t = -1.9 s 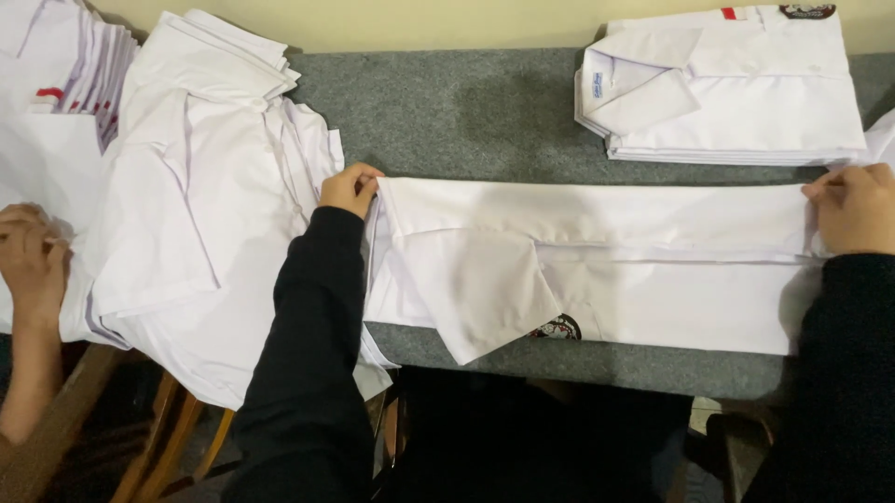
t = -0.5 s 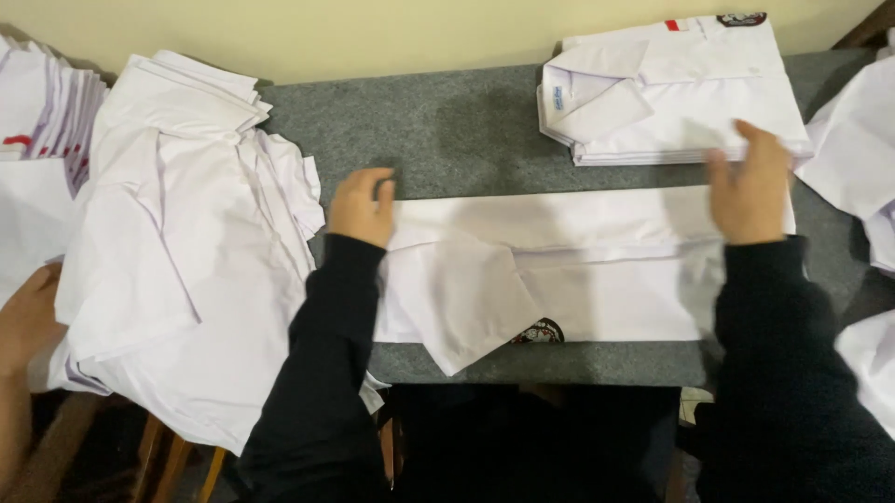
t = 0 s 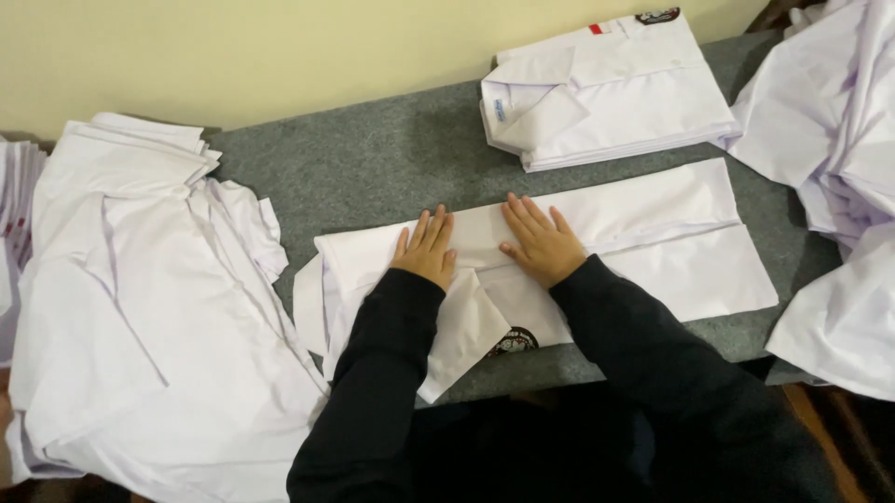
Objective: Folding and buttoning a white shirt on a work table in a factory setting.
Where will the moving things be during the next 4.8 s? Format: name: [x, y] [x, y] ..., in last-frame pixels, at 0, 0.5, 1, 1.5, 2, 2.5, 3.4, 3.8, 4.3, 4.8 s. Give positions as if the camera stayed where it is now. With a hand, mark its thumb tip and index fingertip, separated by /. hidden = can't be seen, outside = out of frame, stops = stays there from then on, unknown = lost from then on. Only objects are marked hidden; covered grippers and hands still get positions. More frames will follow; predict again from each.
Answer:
left hand: [451, 254]/[449, 218] [452, 253]/[449, 217] [450, 249]/[444, 213] [388, 249]/[353, 225] [384, 248]/[339, 222] [266, 358]/[278, 355] [335, 351]/[335, 368] [316, 357]/[329, 368] [326, 359]/[335, 381] [324, 360]/[331, 384]
right hand: [502, 244]/[505, 206] [650, 199]/[671, 167] [655, 192]/[689, 160] [650, 194]/[688, 161] [651, 196]/[689, 161] [482, 184]/[486, 152] [324, 245]/[328, 242] [322, 235]/[328, 236] [313, 238]/[333, 239] [312, 238]/[332, 237]

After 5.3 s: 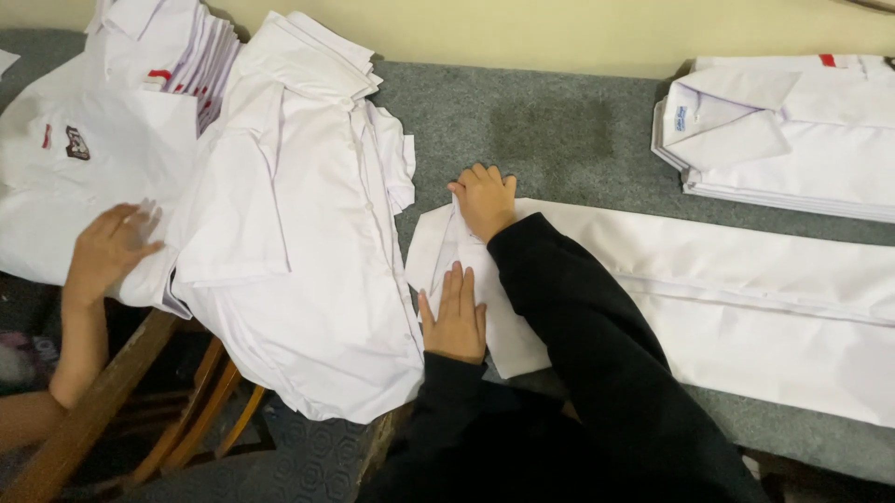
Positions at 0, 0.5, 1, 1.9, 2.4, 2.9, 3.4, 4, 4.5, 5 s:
left hand: [481, 301]/[467, 270] [502, 267]/[483, 232] [501, 274]/[481, 236] [519, 235]/[506, 199] [521, 240]/[504, 200] [520, 236]/[502, 197] [502, 219]/[481, 186] [472, 313]/[504, 291] [490, 321]/[497, 305] [489, 230]/[480, 237]
right hand: [448, 185]/[464, 190] [451, 182]/[460, 188] [468, 152]/[475, 146] [549, 244]/[549, 208] [690, 261]/[709, 221] [828, 266]/[881, 240] [833, 265]/outside [636, 320]/[612, 299] [604, 292]/[593, 288] [584, 231]/[595, 227]

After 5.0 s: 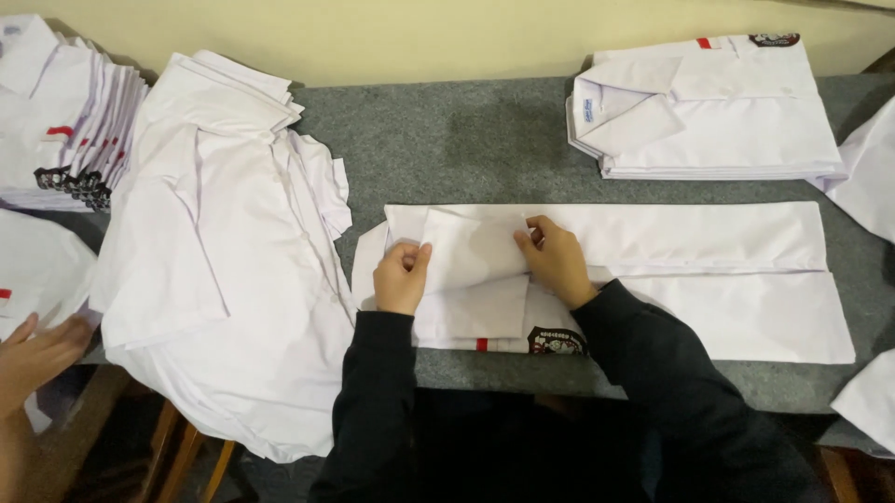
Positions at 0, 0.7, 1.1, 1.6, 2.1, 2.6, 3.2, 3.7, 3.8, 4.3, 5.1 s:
left hand: [428, 245]/[421, 253] [421, 243]/[417, 256] [421, 246]/[417, 252] [485, 255]/[485, 235] [477, 261]/[456, 222] [461, 252]/[441, 216] [408, 218]/[388, 185] [452, 239]/[440, 212] [450, 241]/[433, 212] [445, 233]/[416, 205] [374, 269]/[377, 250]
right hand: [517, 232]/[527, 226] [522, 235]/[526, 230] [525, 237]/[522, 228] [495, 252]/[492, 223] [484, 268]/[484, 229] [486, 267]/[491, 227] [486, 269]/[494, 228] [486, 268]/[494, 227] [486, 268]/[493, 227] [487, 268]/[494, 227] [466, 243]/[460, 212]

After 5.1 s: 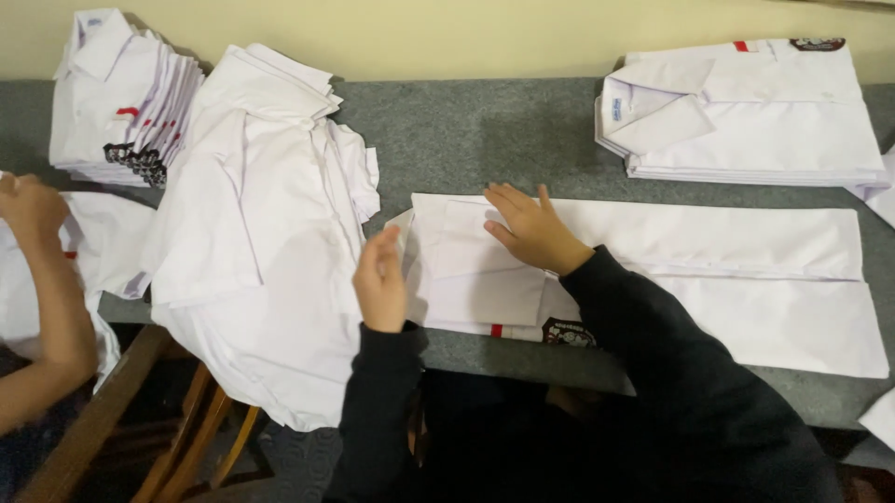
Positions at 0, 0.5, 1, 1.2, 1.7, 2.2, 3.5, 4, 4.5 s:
white short-sleeved shirt: [629, 279] [629, 279] [611, 271] [611, 274] [617, 271] [609, 272] [599, 269] [605, 264] [607, 265]
left hand: [395, 244]/[399, 227] [465, 278]/[445, 248] [464, 278]/[445, 248] [465, 280]/[445, 249] [379, 298]/[378, 302] [401, 303]/[397, 321] [408, 291]/[396, 274] [395, 253]/[384, 254] [387, 248]/[381, 250]
right hand: [484, 227]/[481, 198] [428, 230]/[417, 208] [413, 219]/[408, 201] [412, 218]/[406, 199] [438, 180]/[435, 170] [417, 195]/[422, 198] [415, 243]/[381, 227] [412, 233]/[381, 193] [409, 231]/[392, 186]

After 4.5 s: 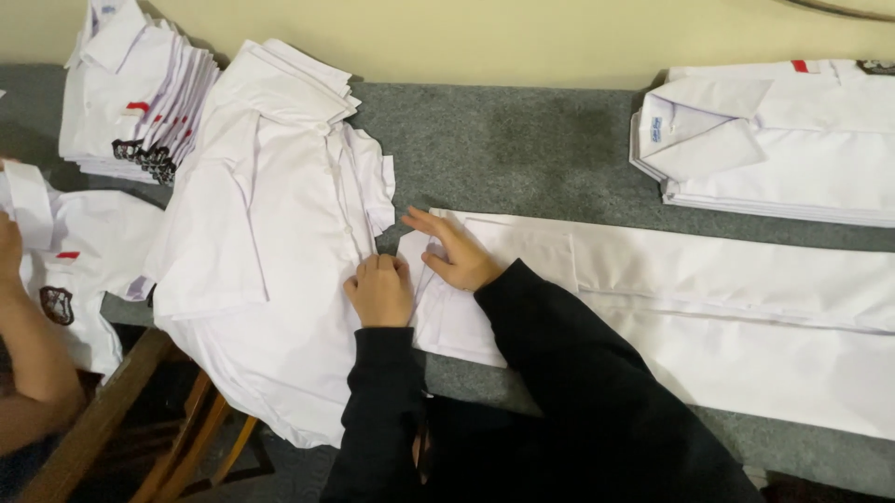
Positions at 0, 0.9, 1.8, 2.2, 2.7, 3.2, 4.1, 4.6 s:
left hand: [400, 268]/[394, 270] [364, 75]/[349, 78] [471, 296]/[466, 276] [471, 308]/[463, 277] [470, 307]/[460, 280] [472, 316]/[458, 279] [493, 247]/[473, 215] [492, 251]/[471, 216]
right hand: [425, 257]/[410, 209] [425, 237]/[421, 191] [459, 221]/[442, 212] [455, 240]/[439, 225] [449, 237]/[432, 215] [452, 235]/[434, 202] [514, 262]/[531, 225] [643, 266]/[664, 231]

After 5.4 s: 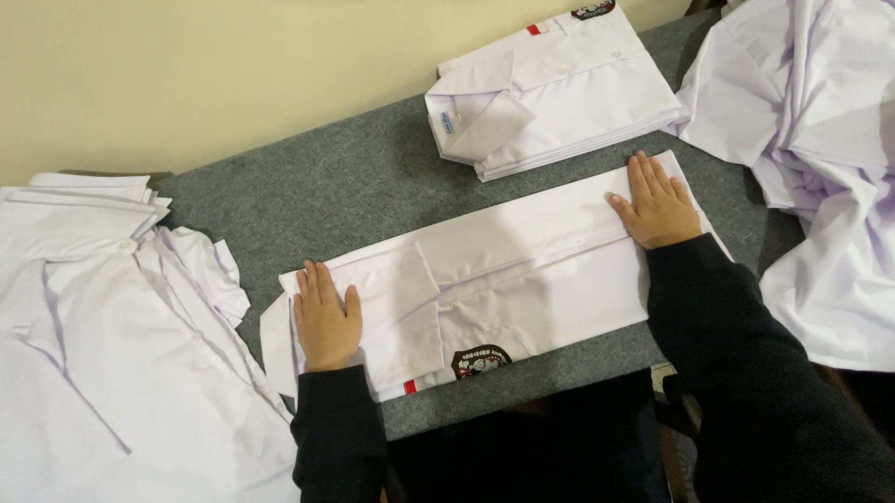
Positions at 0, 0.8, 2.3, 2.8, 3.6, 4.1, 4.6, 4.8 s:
left hand: [352, 290]/[320, 266] [350, 290]/[318, 267] [380, 330]/[354, 296] [374, 349]/[331, 310] [704, 337]/[712, 284] [712, 320]/[718, 263] [701, 273]/[707, 237] [710, 264]/[710, 230]
right hand: [611, 196]/[633, 162] [615, 195]/[650, 155] [643, 259]/[672, 213] [807, 226]/[826, 196] [723, 268]/[739, 269] [719, 273]/[733, 273] [743, 240]/[738, 232] [764, 225]/[735, 217]

